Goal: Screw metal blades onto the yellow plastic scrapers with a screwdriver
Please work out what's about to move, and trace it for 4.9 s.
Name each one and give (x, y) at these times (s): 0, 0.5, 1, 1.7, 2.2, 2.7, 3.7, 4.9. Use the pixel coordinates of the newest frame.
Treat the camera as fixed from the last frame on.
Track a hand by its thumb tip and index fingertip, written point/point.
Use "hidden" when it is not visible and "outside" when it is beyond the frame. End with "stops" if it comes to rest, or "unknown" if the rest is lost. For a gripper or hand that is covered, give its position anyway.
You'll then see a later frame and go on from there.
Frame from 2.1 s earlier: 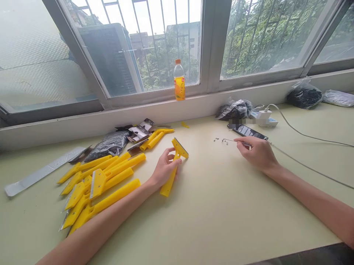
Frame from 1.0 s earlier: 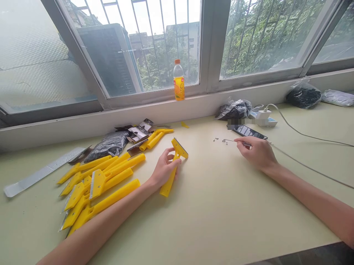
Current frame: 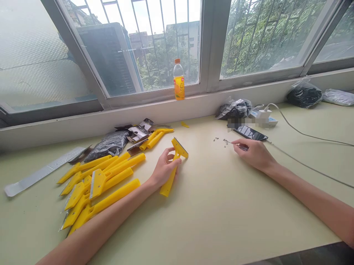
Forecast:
yellow plastic scraper: (173, 168) (173, 168) (173, 168) (174, 174) (181, 170) (186, 177) stops
small thin screwdriver: (238, 145) (235, 141) (235, 144) (226, 151) (226, 152) (220, 159) (221, 163) (221, 159)
left hand: (183, 159)/(179, 150) (183, 159)/(179, 150) (183, 160)/(179, 150) (186, 165)/(186, 158) (194, 168)/(188, 165) (188, 179)/(193, 177) (186, 182)/(190, 182) (187, 182)/(190, 182)
right hand: (235, 146)/(232, 146) (235, 141)/(234, 142) (234, 142)/(231, 144) (224, 151)/(231, 158) (223, 153)/(230, 158) (218, 159)/(221, 165) (219, 165)/(222, 171) (220, 160)/(214, 161)

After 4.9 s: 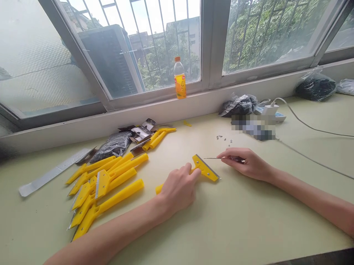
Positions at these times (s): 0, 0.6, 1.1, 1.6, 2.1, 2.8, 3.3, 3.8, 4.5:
yellow plastic scraper: (189, 174) (189, 174) (188, 175) (188, 175) (189, 175) (188, 174) (186, 169) (197, 170) (197, 172)
small thin screwdriver: (225, 158) (221, 162) (221, 165) (224, 166) (230, 169) (233, 171) (235, 173) (235, 145) (227, 165)
left hand: (190, 182)/(193, 181) (190, 181)/(194, 181) (187, 181)/(192, 182) (187, 181)/(193, 182) (188, 181)/(192, 182) (186, 180)/(192, 180) (185, 173)/(190, 175) (195, 173)/(197, 176) (199, 174)/(199, 179)
right hand: (224, 159)/(218, 160) (223, 165)/(211, 163) (227, 167)/(212, 167) (228, 168)/(214, 169) (227, 173)/(222, 177) (232, 175)/(225, 180) (236, 177)/(236, 183) (233, 146)/(231, 152) (218, 170)/(226, 176)

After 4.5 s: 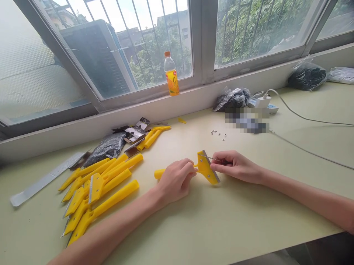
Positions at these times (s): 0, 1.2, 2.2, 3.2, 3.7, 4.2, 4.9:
left hand: (194, 171)/(193, 176) (194, 173)/(195, 178) (195, 177)/(196, 181) stops

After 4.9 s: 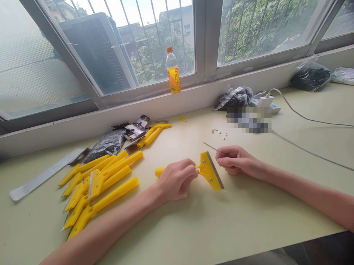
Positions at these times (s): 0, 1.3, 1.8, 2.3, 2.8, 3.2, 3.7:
yellow plastic scraper: (194, 171) (190, 165) (190, 165) (190, 165) (187, 165) (188, 166) (142, 159)
small thin screwdriver: (221, 152) (217, 160) (217, 160) (217, 160) (217, 160) (220, 154) (220, 149)
left hand: (192, 176)/(195, 179) (190, 169)/(191, 172) (190, 169)/(190, 173) (191, 169)/(191, 173) (188, 169)/(190, 174) (187, 169)/(189, 172) (143, 160)/(143, 166)
right hand: (217, 161)/(226, 166) (215, 171)/(225, 173) (216, 172)/(226, 174) (217, 172)/(226, 174) (215, 170)/(223, 174) (216, 157)/(227, 167) (216, 152)/(221, 162)

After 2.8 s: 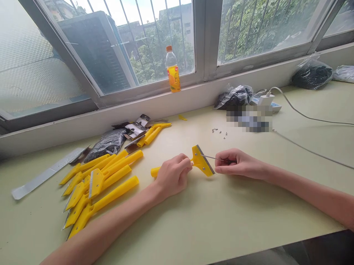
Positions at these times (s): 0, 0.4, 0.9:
yellow plastic scraper: (188, 164) (188, 165) (142, 158)
small thin screwdriver: (217, 159) (220, 153) (220, 148)
left hand: (188, 168)/(190, 173) (187, 168)/(189, 171) (143, 159)/(143, 165)
right hand: (215, 169)/(223, 173) (216, 156)/(227, 166) (216, 151)/(221, 161)

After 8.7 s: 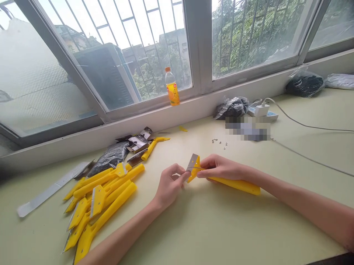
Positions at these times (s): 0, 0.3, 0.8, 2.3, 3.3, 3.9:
yellow plastic scraper: (222, 178) (224, 180) (222, 181) (221, 184) (218, 191) (218, 191)
small thin screwdriver: (203, 169) (204, 171) (214, 201) (216, 204) (219, 212) (220, 213)
metal scraper blade: (191, 164) (193, 168) (214, 199) (215, 199) (218, 205) (218, 204)
left hand: (191, 172)/(185, 177) (191, 176)/(195, 177) (194, 189)/(198, 193) (201, 203)/(208, 193) (203, 209)/(206, 201) (201, 207)/(206, 202)
right hand: (199, 176)/(205, 181) (201, 179)/(209, 184) (208, 186)/(206, 185) (210, 191)/(211, 192) (211, 193)/(213, 196) (213, 193)/(213, 196)

